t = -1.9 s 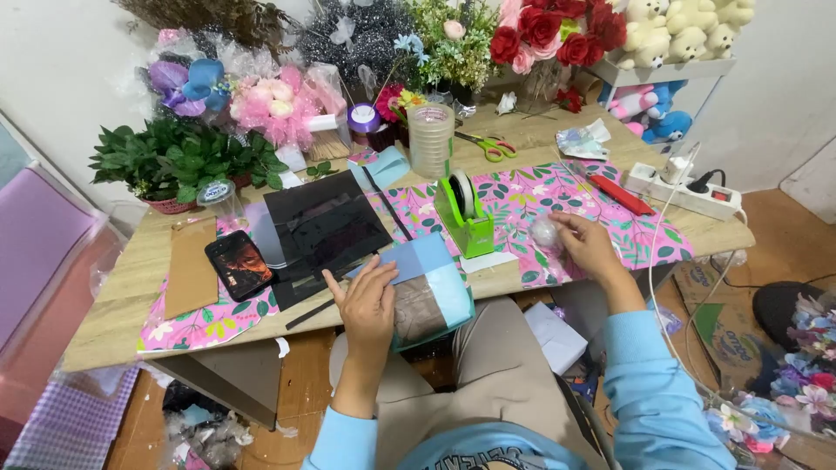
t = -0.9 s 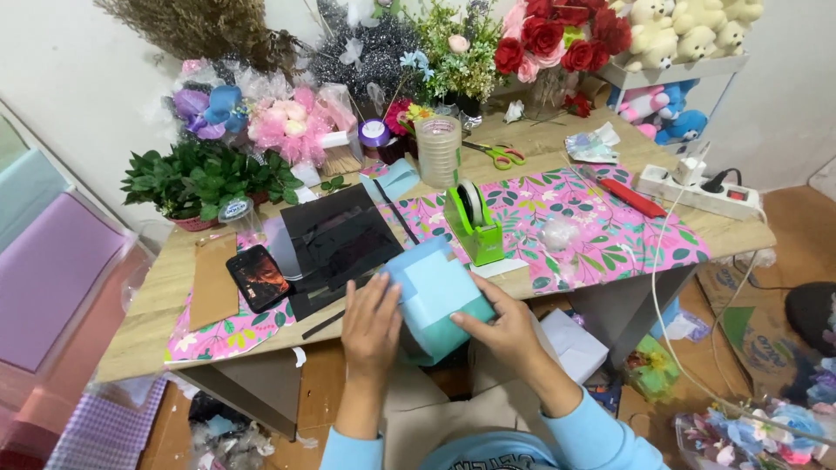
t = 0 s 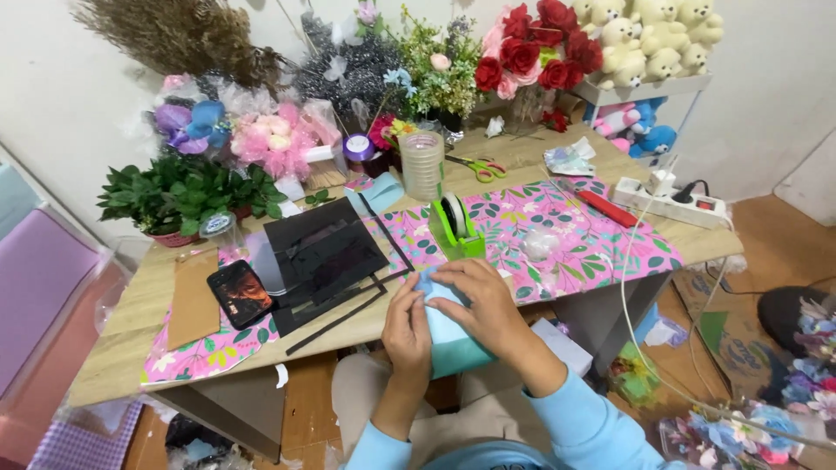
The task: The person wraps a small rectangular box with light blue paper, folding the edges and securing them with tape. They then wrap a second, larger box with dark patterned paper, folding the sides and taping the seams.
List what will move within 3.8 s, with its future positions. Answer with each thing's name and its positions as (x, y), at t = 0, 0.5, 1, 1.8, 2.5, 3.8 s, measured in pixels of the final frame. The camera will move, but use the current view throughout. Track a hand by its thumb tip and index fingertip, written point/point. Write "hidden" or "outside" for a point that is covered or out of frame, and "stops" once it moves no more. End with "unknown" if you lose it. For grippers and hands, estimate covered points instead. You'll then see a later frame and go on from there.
box wrapped in light blue and teal paper: (456, 334) (449, 336) (449, 334) (444, 334) (435, 331) (437, 330)
periwinkle blue paper sheet: (428, 278) (430, 278) (424, 276) (424, 274) (432, 268) (410, 283)
left hand: (418, 298)/(423, 292) (413, 298)/(421, 294) (408, 291)/(416, 290) (403, 283)/(411, 280) (399, 290)/(408, 286) (403, 300)/(391, 278)
right hand: (430, 300)/(431, 278) (427, 298)/(430, 289) (429, 291)/(431, 292) (422, 294)/(422, 289) (421, 285)/(423, 288) (423, 285)/(428, 288)

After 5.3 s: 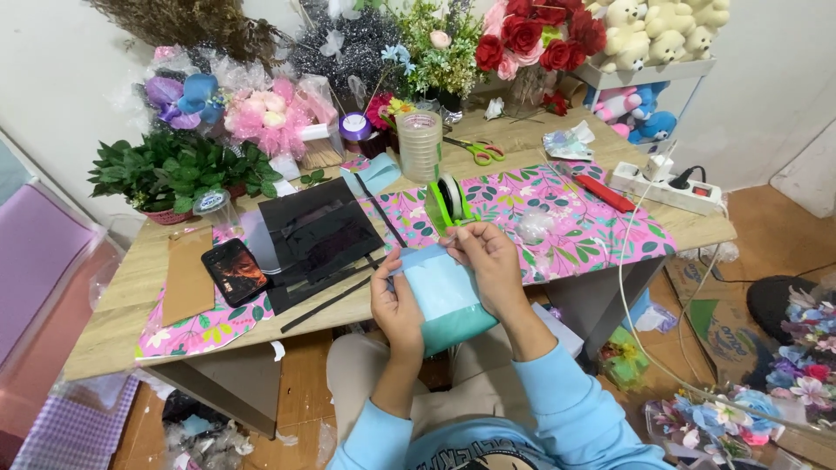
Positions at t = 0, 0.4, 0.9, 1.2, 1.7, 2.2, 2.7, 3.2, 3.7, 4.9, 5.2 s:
box wrapped in light blue and teal paper: (445, 303) (448, 307) (445, 305) (447, 303) (449, 297) (452, 300) (452, 302) (453, 318) (457, 328) stops
periwinkle blue paper sheet: (419, 256) (421, 256) (415, 256) (416, 253) (430, 246) (430, 250) (432, 251) (426, 269) stops
left hand: (397, 273)/(402, 264) (417, 271)/(404, 260) (411, 270)/(404, 254) (410, 270)/(404, 248) (409, 269)/(397, 246) (410, 269)/(399, 248) (411, 272)/(400, 250) (411, 295)/(423, 279) (420, 302)/(442, 274) (425, 294)/(446, 274) (426, 293)/(445, 281)
right hand: (462, 231)/(457, 230) (433, 266)/(427, 243) (429, 250)/(426, 254) (424, 240)/(424, 241) (523, 176)/(522, 175) (547, 223)/(541, 219) (529, 236)/(528, 204) (458, 286)/(458, 247) (452, 291)/(457, 254) (450, 279)/(452, 270) (452, 271)/(451, 268)

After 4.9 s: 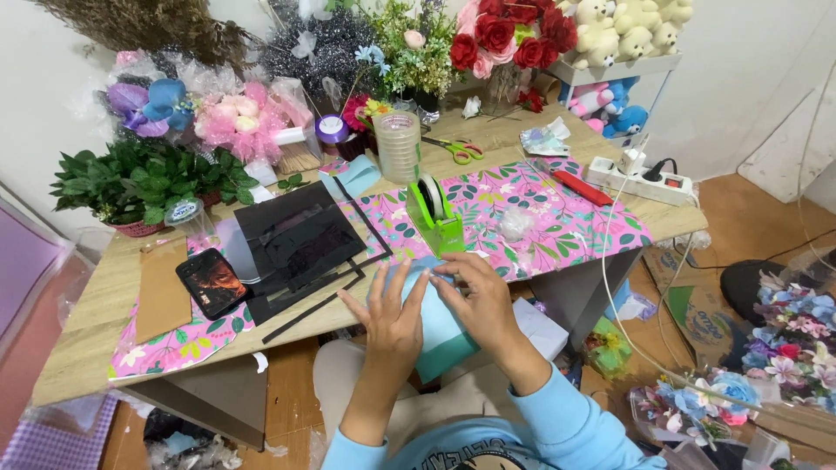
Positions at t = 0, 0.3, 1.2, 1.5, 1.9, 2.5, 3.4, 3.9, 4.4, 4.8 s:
left hand: (408, 298)/(429, 277) (410, 297)/(429, 283) (405, 295)/(428, 269) (408, 299)/(430, 272) (405, 302)/(427, 272) (403, 306)/(421, 276) (407, 311)/(423, 280) (405, 313)/(423, 281) (401, 321)/(417, 281) (402, 320)/(412, 277)
right hand: (434, 282)/(435, 273) (436, 273)/(434, 271) (441, 281)/(451, 271) (444, 284)/(452, 272) (449, 284)/(450, 283) (454, 286)/(455, 269) (451, 294)/(451, 289) (457, 280)/(456, 284) (481, 257)/(478, 263) (530, 211)/(527, 208)

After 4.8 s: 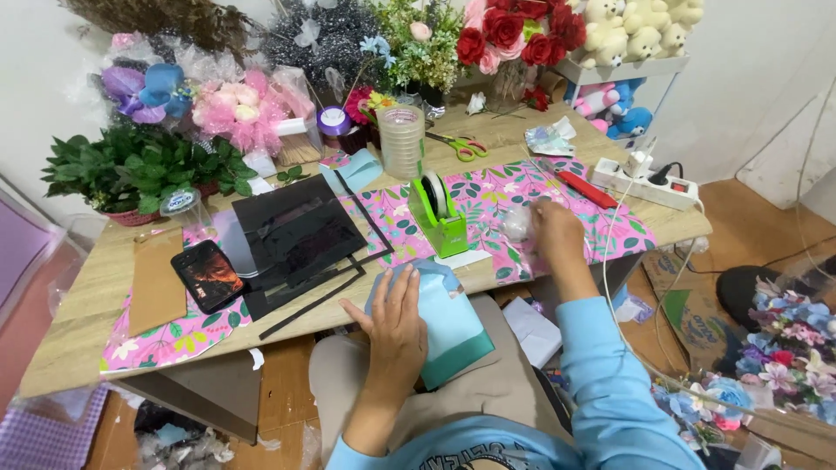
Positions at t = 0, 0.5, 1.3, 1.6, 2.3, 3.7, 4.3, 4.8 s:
periwinkle blue paper sheet: (417, 270) (417, 271) (419, 269) (423, 268) (425, 267) (425, 255) stops
left hand: (404, 319)/(415, 275) (408, 312)/(414, 271) (403, 315)/(413, 271) (405, 309)/(414, 266) (406, 307)/(416, 265) (405, 299)/(420, 258) stops
right hand: (535, 210)/(532, 206) (507, 240)/(512, 212) (498, 240)/(511, 198) (447, 316)/(441, 265) (446, 291)/(439, 281) (442, 276)/(444, 271) (437, 271)/(435, 266) (431, 273)/(432, 269)

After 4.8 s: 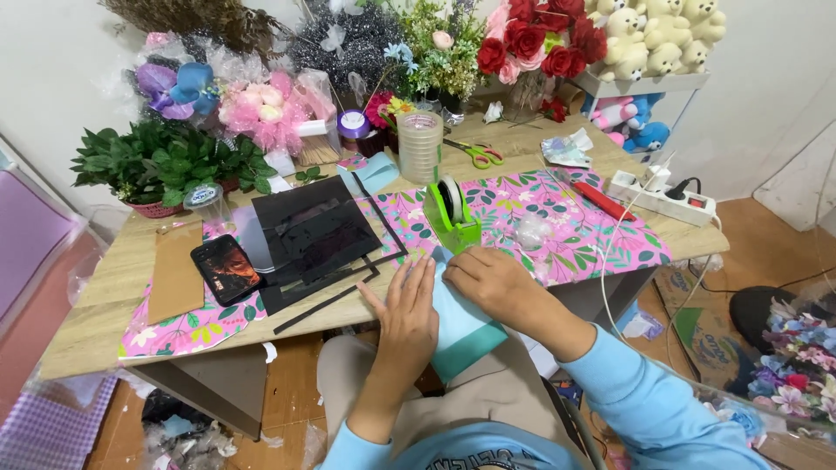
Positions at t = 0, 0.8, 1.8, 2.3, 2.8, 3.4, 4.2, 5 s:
box wrapped in light blue and teal paper: (461, 322) (456, 328) (456, 326) (456, 326) (456, 328) (458, 333) (426, 318) (395, 325)
periwinkle blue paper sheet: (438, 256) (433, 265) (437, 269) (434, 268) (436, 269) (421, 286) (418, 309) (552, 241)
left hand: (419, 302)/(432, 262) (421, 304)/(423, 264) (421, 307)/(416, 270) (423, 307)/(417, 268) (423, 310)/(417, 271) (419, 329)/(355, 301) (440, 373)/(377, 329) (364, 352)/(344, 314)
right hand: (447, 276)/(448, 272) (449, 274)/(452, 276) (515, 246)/(505, 251) (541, 226)/(536, 217) (539, 244)/(546, 213) (461, 332)/(475, 267) (480, 346)/(462, 334) (535, 241)/(540, 225)

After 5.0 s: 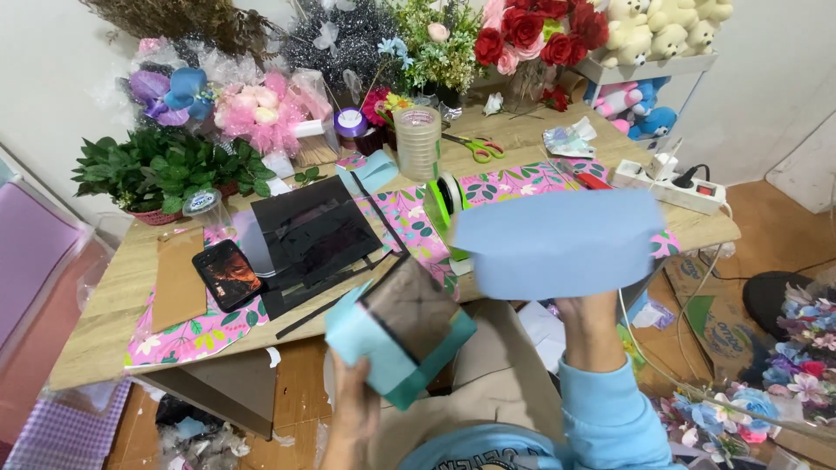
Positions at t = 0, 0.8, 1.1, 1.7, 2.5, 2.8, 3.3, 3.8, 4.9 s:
box wrapped in light blue and teal paper: (398, 330) (384, 212) (397, 212) stops
periwinkle blue paper sheet: (555, 242) (526, 286) (479, 301) (436, 340) (409, 327) (408, 327) (351, 350) (354, 343) (304, 228)
left hand: (367, 360)/(346, 321) (362, 195)/(369, 244) (390, 233)/(380, 245) (414, 306)/(415, 297) (367, 296)/(368, 291) (357, 316)/(314, 287) (311, 358)/(316, 328) (317, 369)/(321, 346) (270, 254)/(248, 239)
right hand: (538, 242)/(542, 226) (521, 255)/(523, 252) (506, 272)/(514, 254) (480, 297)/(473, 272) (470, 306)/(468, 297) (466, 299)/(466, 289) (434, 353)/(419, 377) (415, 319)/(416, 289) (427, 250)/(426, 232)

